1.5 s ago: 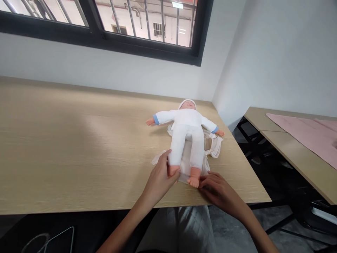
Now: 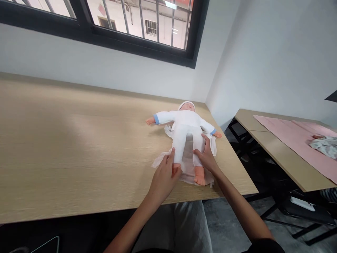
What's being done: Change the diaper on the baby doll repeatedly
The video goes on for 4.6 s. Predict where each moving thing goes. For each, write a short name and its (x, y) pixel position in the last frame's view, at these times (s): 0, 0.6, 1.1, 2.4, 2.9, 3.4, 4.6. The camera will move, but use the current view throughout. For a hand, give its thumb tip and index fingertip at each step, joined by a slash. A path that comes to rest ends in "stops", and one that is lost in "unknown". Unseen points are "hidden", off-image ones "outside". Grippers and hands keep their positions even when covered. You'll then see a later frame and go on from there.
left hand: (178, 165)/(176, 148) (177, 167)/(175, 149) (181, 168)/(175, 148) (183, 166)/(175, 148) (187, 163)/(179, 146) (171, 163)/(177, 147) (169, 162)/(175, 146)
right hand: (195, 150)/(202, 134) (200, 129)/(192, 138) (199, 133)/(191, 133) (198, 131)/(193, 136) (196, 133)/(197, 130) (202, 151)/(195, 151) (204, 157)/(196, 155)

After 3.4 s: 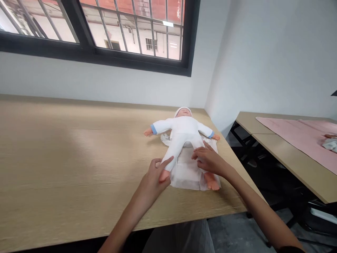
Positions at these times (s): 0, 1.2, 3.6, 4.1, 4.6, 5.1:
white disposable diaper: (187, 162) (187, 162) (186, 135) stops
left hand: (168, 176)/(173, 158) (165, 175)/(171, 157) (175, 133)/(174, 134) (170, 132)/(168, 132) (175, 131)/(170, 128) (174, 132)/(169, 128)
right hand: (201, 161)/(194, 161) (204, 167)/(196, 165) (198, 130)/(201, 134) (205, 133)/(204, 132) (200, 130)/(199, 125) (198, 131)/(197, 128)

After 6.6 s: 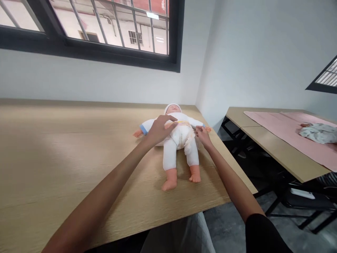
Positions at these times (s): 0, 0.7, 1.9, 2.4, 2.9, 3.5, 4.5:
white disposable diaper: (180, 134) (173, 133) (174, 134) (174, 135) (173, 134) (172, 134) (171, 134)
left hand: (176, 123)/(176, 123) (197, 136)/(194, 138) (195, 149)/(194, 142) (194, 142)/(196, 141) (193, 141)/(195, 141) (191, 133)/(192, 133) (192, 133)/(193, 135)

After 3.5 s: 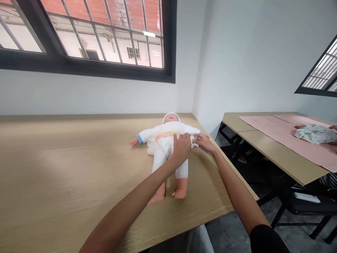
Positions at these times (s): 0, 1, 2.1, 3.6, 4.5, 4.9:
left hand: (188, 141)/(188, 140) (189, 140)/(190, 143) (187, 140)/(188, 141) (189, 140)/(189, 140) (195, 150)/(194, 143) (197, 160)/(193, 145)
right hand: (192, 141)/(192, 136) (193, 142)/(190, 132) (192, 143)/(191, 134) (194, 139)/(192, 135) (195, 137)/(196, 136) (198, 136)/(199, 135)

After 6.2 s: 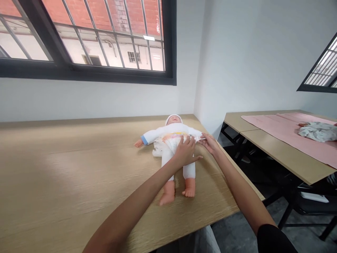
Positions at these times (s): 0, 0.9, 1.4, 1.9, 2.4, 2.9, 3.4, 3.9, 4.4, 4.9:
left hand: (202, 155)/(196, 141) (201, 154)/(195, 141) (202, 154)/(194, 142) (202, 154)/(196, 144) (203, 155)/(198, 143) (202, 156)/(200, 144) (203, 158)/(200, 148) (203, 157)/(200, 148) (202, 157)/(196, 143) (202, 156)/(195, 143)
right hand: (201, 134)/(203, 136) (199, 135)/(201, 134) (201, 133)/(202, 136) (200, 134)/(201, 133) (199, 136)/(200, 133) (198, 136)/(200, 133) (190, 133)/(187, 130) (177, 129)/(178, 128) (186, 126)/(184, 123) (186, 136)/(183, 136)

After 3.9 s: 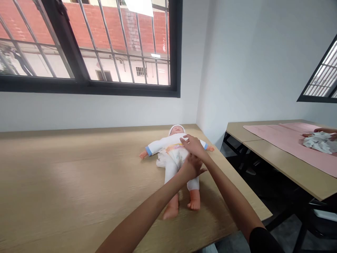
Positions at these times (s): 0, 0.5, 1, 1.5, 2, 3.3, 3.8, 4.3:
left hand: (207, 168)/(203, 158) (206, 167)/(199, 153) stops
right hand: (181, 139)/(182, 139) (190, 136)/(188, 134) (189, 146)/(187, 146) (190, 145)/(186, 143) (191, 147)/(184, 143) (189, 146)/(185, 137) stops

